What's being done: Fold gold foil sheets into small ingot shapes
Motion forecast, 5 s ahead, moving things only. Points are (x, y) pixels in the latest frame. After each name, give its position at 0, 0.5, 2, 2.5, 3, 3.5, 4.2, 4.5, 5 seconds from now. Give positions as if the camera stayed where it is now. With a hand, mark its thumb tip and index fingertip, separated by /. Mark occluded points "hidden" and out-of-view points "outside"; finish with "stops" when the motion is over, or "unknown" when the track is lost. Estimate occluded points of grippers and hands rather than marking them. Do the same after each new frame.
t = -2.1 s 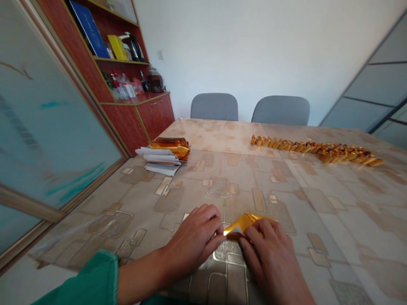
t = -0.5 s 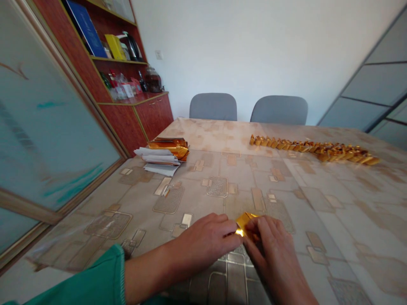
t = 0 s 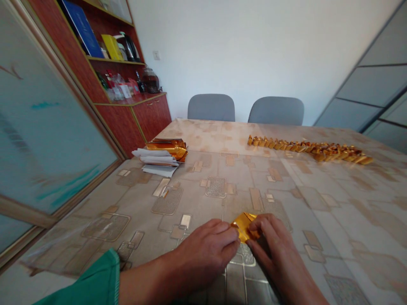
folded gold foil sheet: (244, 227) (250, 233) (247, 229) (245, 225) (258, 240) (251, 246) (251, 240) stops
left hand: (235, 249)/(238, 248) (242, 237)/(254, 223) (239, 239)/(250, 220) (235, 223)/(238, 215) (253, 237)/(242, 246) (234, 253)/(244, 250) (230, 269)/(254, 249) (231, 269)/(254, 248) (247, 290)/(254, 247)
right hand: (250, 235)/(250, 233) (251, 237)/(246, 219) (258, 218)/(258, 220) (255, 219)/(258, 223) (269, 253)/(261, 251) (265, 262)/(257, 263) (263, 244)/(260, 245) (263, 237)/(262, 243) (259, 238)/(258, 242)

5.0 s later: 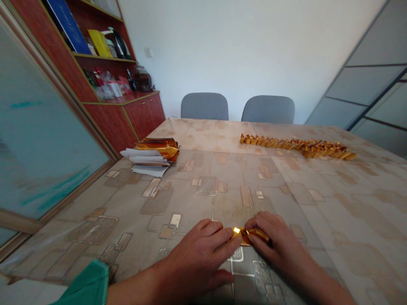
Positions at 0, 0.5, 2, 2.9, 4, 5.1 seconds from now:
folded gold foil sheet: (241, 235) (241, 234) (239, 246) (238, 236) (243, 236) (242, 234)
left hand: (235, 286)/(243, 243) (233, 285)/(242, 244) (209, 263)/(227, 249) (211, 281)/(233, 257) (230, 265)/(238, 245) (229, 274)/(242, 246)
right hand: (249, 235)/(248, 239) (246, 230)/(248, 234) (264, 266)/(257, 265) (274, 241)/(258, 237) (258, 247)/(255, 249) (259, 238)/(258, 239)

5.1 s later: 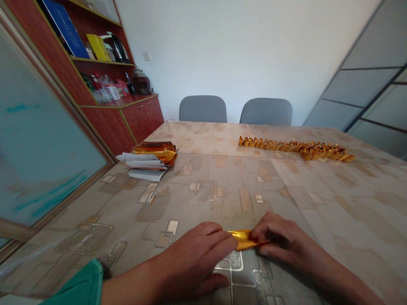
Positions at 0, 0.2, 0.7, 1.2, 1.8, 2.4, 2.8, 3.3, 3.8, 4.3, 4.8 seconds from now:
left hand: (228, 284)/(241, 253) (227, 276)/(237, 253) (231, 282)/(243, 249) (240, 291)/(249, 243) (239, 292)/(247, 244) (239, 288)/(248, 246) (237, 289)/(248, 253) (229, 295)/(243, 253) outside/(244, 250) outside/(250, 253) (244, 245)/(236, 234)
right hand: (259, 244)/(258, 245) (264, 251)/(266, 254) (257, 235)/(255, 237) (256, 234)/(255, 235) (255, 231)/(256, 236) (254, 233)/(254, 240) (250, 237)/(255, 243) (250, 239)/(254, 241) (254, 237)/(254, 240) (253, 237)/(254, 239) (256, 227)/(249, 227)

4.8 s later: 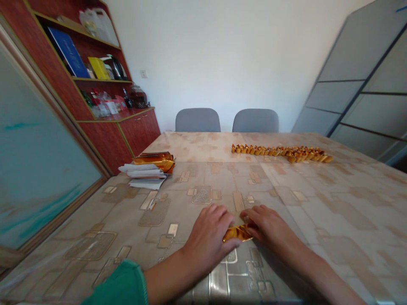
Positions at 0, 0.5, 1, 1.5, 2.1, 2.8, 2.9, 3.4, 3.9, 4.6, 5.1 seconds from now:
folded gold foil sheet: (237, 233) (237, 235) (231, 209) (229, 197) (223, 207) (222, 203) (222, 203) (220, 201) (219, 201) (221, 193) (221, 193)
left hand: (239, 241)/(231, 233) (230, 236)/(233, 231) (223, 205)/(223, 211) (220, 195)/(221, 203) (227, 201)/(223, 206) (224, 196)/(218, 201) (224, 196)/(217, 200) (222, 195)/(215, 197) (222, 195)/(218, 192) (226, 199)/(221, 197) (226, 198)/(223, 196)
right hand: (250, 226)/(243, 226) (244, 225)/(240, 230) (235, 202)/(236, 206) (234, 192)/(231, 195) (231, 194)/(233, 203) (224, 206)/(228, 203) (225, 206)/(227, 198) (230, 208)/(225, 212) (231, 210)/(220, 207) (229, 200)/(230, 208) (228, 200)/(231, 205)

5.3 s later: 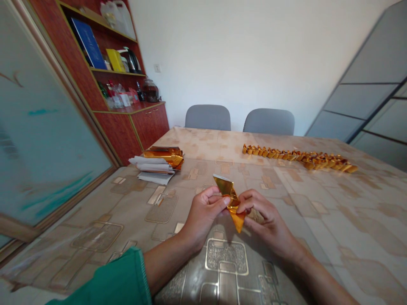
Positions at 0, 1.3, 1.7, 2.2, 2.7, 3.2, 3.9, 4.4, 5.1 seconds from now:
folded gold foil sheet: (232, 202) (234, 198) (235, 200) (232, 197) (231, 196) (232, 199) (239, 201) (238, 199) (240, 219)
left hand: (236, 198)/(228, 197) (242, 208)/(241, 212) (243, 208)/(241, 211) (237, 202)/(234, 202) (237, 200)/(235, 203) (237, 202)/(226, 199) (237, 204)/(231, 206) (236, 205)/(241, 207) (241, 212)/(235, 216)
right hand: (239, 217)/(239, 216) (235, 211)/(243, 217) (233, 212)/(241, 209) (235, 206)/(239, 212) (236, 203)/(240, 208) (232, 209)/(236, 199) (238, 201)/(239, 206) (249, 193)/(241, 202) (237, 205)/(238, 213)

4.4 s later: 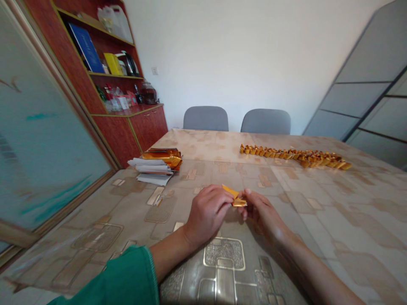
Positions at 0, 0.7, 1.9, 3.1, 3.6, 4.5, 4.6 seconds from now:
folded gold foil sheet: (235, 197) (237, 216) (230, 206) (232, 200) (234, 203) (231, 200) (231, 198)
left hand: (233, 203)/(238, 205) (238, 210)/(232, 214) (231, 206)/(221, 204) (236, 200)/(229, 204) (237, 201)/(229, 206) (229, 192)/(221, 197) (233, 195)/(224, 200)
right hand: (245, 191)/(238, 200) (234, 203)/(235, 211) (233, 221)/(227, 222) (233, 202)/(238, 209) (232, 204)/(237, 212) (242, 207)/(234, 206) (239, 205)/(239, 209)

